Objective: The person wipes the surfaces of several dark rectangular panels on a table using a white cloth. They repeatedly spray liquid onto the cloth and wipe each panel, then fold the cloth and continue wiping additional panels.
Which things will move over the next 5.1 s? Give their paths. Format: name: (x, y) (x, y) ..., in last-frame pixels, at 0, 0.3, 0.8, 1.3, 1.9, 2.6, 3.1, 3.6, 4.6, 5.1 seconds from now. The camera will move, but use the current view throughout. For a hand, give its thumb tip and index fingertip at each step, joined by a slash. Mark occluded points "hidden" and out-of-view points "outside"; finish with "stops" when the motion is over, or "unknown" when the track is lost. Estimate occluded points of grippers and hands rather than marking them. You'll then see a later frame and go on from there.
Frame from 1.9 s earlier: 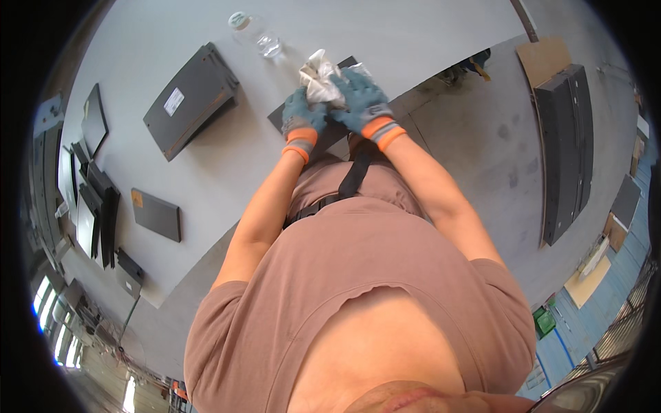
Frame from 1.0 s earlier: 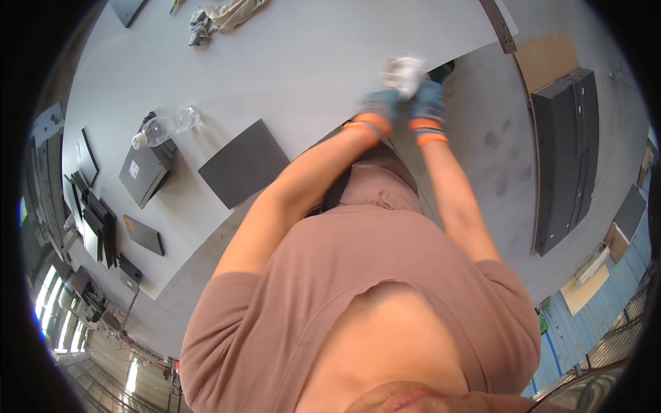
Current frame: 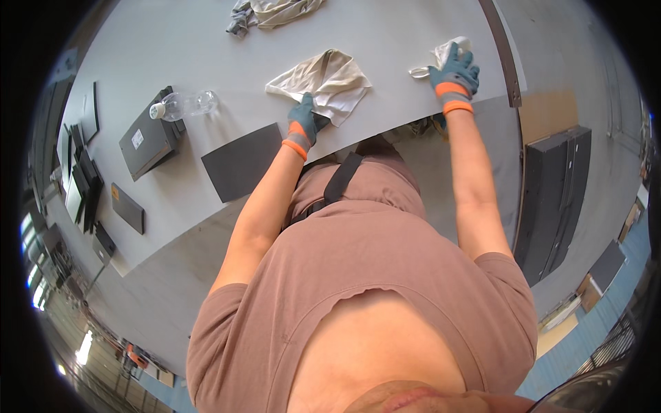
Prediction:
large off-white cloth: (323, 83) (308, 84) (349, 26) (367, 78) (351, 60) (404, 104) (356, 53) (361, 38) (345, 58) (350, 56)
small white rag: (442, 58) (455, 56) (455, 56) (455, 56) (455, 56) (455, 56) (455, 56) (455, 56) (455, 56) (452, 70)
left hand: (308, 94)/(314, 96) (288, 98)/(303, 104) (270, 42)/(287, 48) (299, 83)/(311, 90) (288, 91)/(294, 103) (310, 140)/(323, 132) (257, 88)/(263, 87) (313, 78)/(296, 79) (342, 126)/(327, 109) (363, 100)/(356, 83)
right hand: (426, 65)/(445, 44) (326, 90)/(321, 78) (414, 6)/(412, 2) (417, 52)/(419, 50) (406, 67)/(407, 59) (458, 62)/(450, 43) (376, 20)/(386, 1) (326, 70)/(322, 67) (376, 75)/(373, 50) (456, 69)/(459, 62)

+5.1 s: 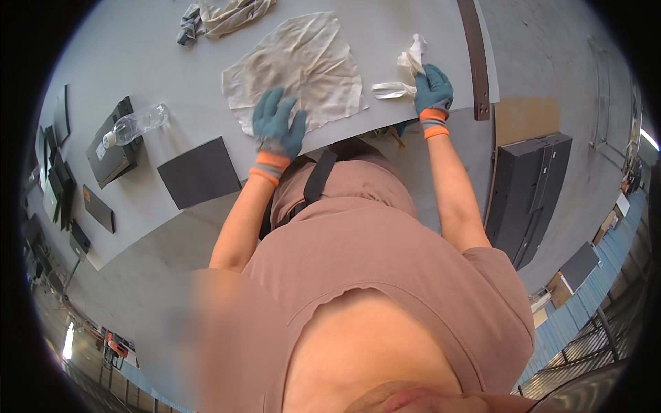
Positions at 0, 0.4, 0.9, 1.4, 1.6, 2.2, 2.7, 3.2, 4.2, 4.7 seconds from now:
small white rag: (403, 83) (390, 48) (352, 43) (264, 43) (283, 82) (291, 88) (301, 86) (298, 100) stops
small white rag: (416, 47) (416, 47) (416, 47) (416, 47) (416, 47) (416, 47) (416, 47) (374, 32) (354, 26) (325, 40)
left hand: (304, 115)/(296, 98) (372, 53)/(379, 36) (317, 49)/(316, 36) (246, 68)/(244, 57) (266, 114)/(266, 106) (282, 113)/(276, 98) (297, 115)/(287, 86) (295, 108)/(285, 84) (319, 78)/(297, 34) (291, 78)/(298, 67)
right hand: (415, 75)/(420, 68) (392, 58)/(387, 42) (379, 37)/(374, 28) (321, 46)/(318, 42) (321, 99)/(317, 96) (329, 81)/(328, 73) (334, 115)/(333, 113) (367, 26)/(383, 24) (367, 12)/(351, 5) (347, 14)/(327, 8)

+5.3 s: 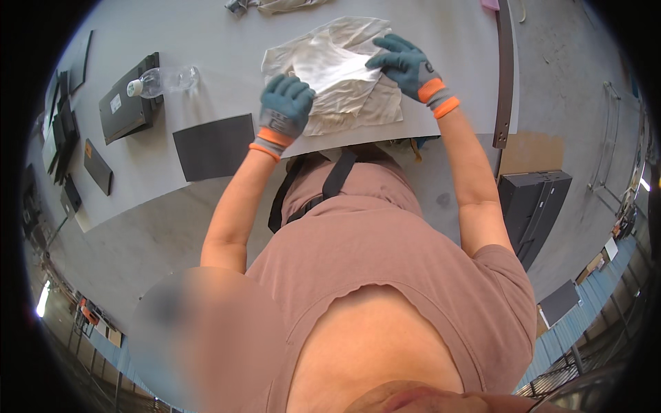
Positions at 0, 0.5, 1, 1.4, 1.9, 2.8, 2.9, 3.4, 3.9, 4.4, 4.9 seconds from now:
large off-white cloth: (333, 88) (331, 78) (332, 67) (328, 63) (331, 80) (335, 101) (332, 104) (334, 99) (335, 89) (332, 87) (335, 94)
left hand: (309, 96)/(311, 93) (314, 137)/(311, 125) (290, 81)/(280, 73) (320, 110)/(316, 82) (303, 103)/(302, 98) (281, 89)/(281, 88) (282, 105)/(285, 102) (289, 90)/(285, 85) (299, 89)/(293, 72) (295, 88)/(294, 81) (290, 109)/(293, 96)
right hand: (384, 68)/(371, 64) (389, 118)/(377, 103) (385, 69)/(386, 61) (366, 94)/(355, 73) (371, 86)/(364, 79) (381, 77)/(377, 72) (379, 97)/(377, 91) (377, 78)/(375, 72) (374, 90)/(372, 70) (372, 80)/(370, 75) (369, 105)/(373, 95)

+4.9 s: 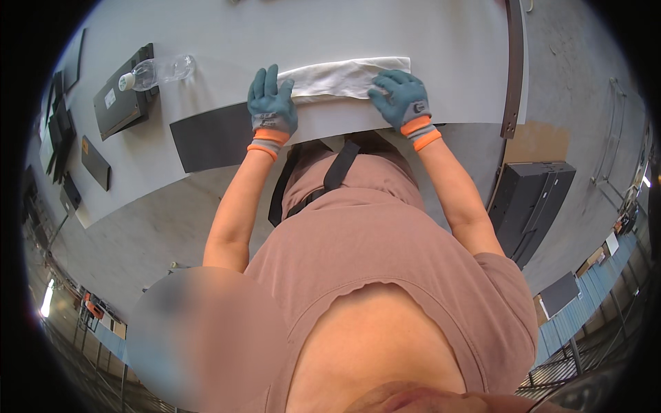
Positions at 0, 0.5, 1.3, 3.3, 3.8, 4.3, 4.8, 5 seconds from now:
large off-white cloth: (339, 80) (338, 79) (308, 84) (296, 86) (255, 126) (276, 136) (282, 145) (273, 147)
clear plastic bottle: (157, 72) (157, 72) (157, 72) (157, 72) (157, 72) (157, 72) (159, 63) (166, 107)
left hand: (292, 95)/(295, 82) (357, 116)/(359, 82) (287, 89)/(273, 81) (287, 90)/(292, 73) (241, 134)/(259, 115) (246, 135)/(243, 117) (189, 50)/(164, 41) (193, 96)/(185, 70)
right hand: (375, 91)/(379, 81) (389, 73)/(403, 74) (311, 92)/(314, 76) (315, 85)/(315, 74) (278, 116)/(268, 94) (287, 131)/(277, 118) (290, 144)/(291, 127) (282, 150)/(284, 134)

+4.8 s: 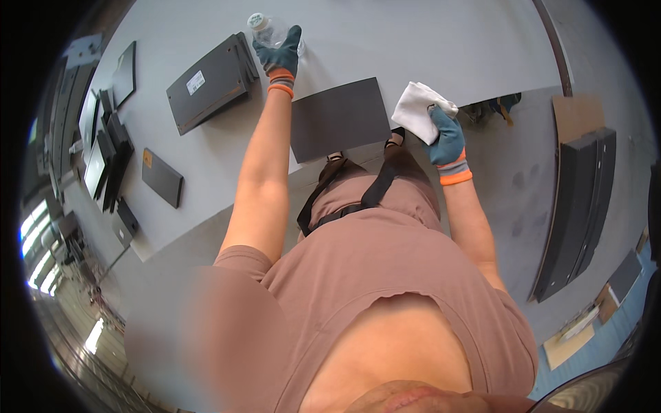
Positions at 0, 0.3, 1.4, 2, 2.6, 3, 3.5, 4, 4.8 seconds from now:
large off-white cloth: (421, 110) (408, 117) (372, 141) (384, 126) (355, 109) (344, 105) (381, 114) (389, 136) (388, 154)
clear plastic bottle: (274, 34) (300, 64) (313, 183) (307, 101) (290, 53) stops
left hand: (301, 29)/(261, 27) (321, 64)/(306, 43) (338, 158)/(340, 174) (322, 93)/(322, 82) (304, 68)/(283, 52) (309, 115)/(302, 99) (309, 116)/(304, 100) stops
right hand: (433, 107)/(427, 94) (421, 116)/(418, 104) (382, 140)/(368, 121) (397, 127)/(390, 108) (345, 121)/(344, 99) (339, 109)/(333, 97) (377, 126)/(375, 105) (384, 146)/(382, 128) (382, 163)/(383, 146)

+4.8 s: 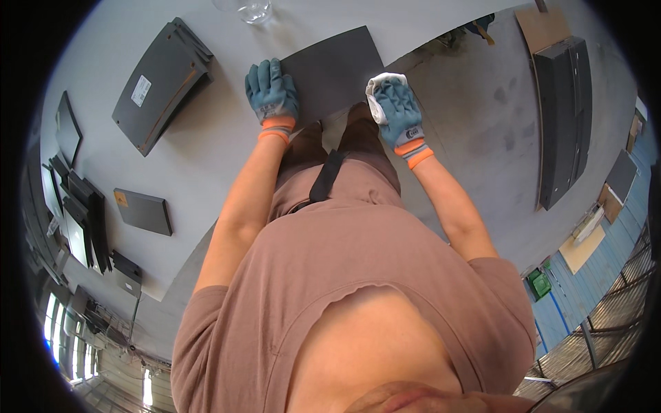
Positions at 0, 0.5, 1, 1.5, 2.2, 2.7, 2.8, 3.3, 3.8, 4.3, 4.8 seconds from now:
large off-white cloth: (385, 95) (316, 96) (304, 73) (315, 66) (305, 125) (357, 90) (300, 125) (390, 73) (363, 75) (314, 45) (282, 70)
dark rectangular panel: (325, 75) (328, 71) (329, 71) (328, 74) (327, 72) (322, 77) (324, 71) (322, 83) (315, 75) (323, 84) (343, 71)
left hand: (287, 76)/(278, 61) (285, 76)/(275, 60) (279, 76)/(268, 62) (267, 72)/(272, 55) (283, 71)/(273, 52) (284, 71)/(275, 54) (285, 71)/(274, 53) (292, 55)/(294, 34) (345, 125)/(349, 122) (358, 122)/(357, 114) (357, 121)/(354, 113)
right hand: (381, 106)/(378, 88) (320, 109)/(311, 86) (309, 82)/(302, 61) (307, 76)/(305, 62) (311, 136)/(298, 114) (350, 105)/(345, 86) (303, 138)/(288, 121) (385, 83)/(385, 62) (366, 88)/(351, 77) (316, 64)/(301, 46) (292, 77)/(268, 68)

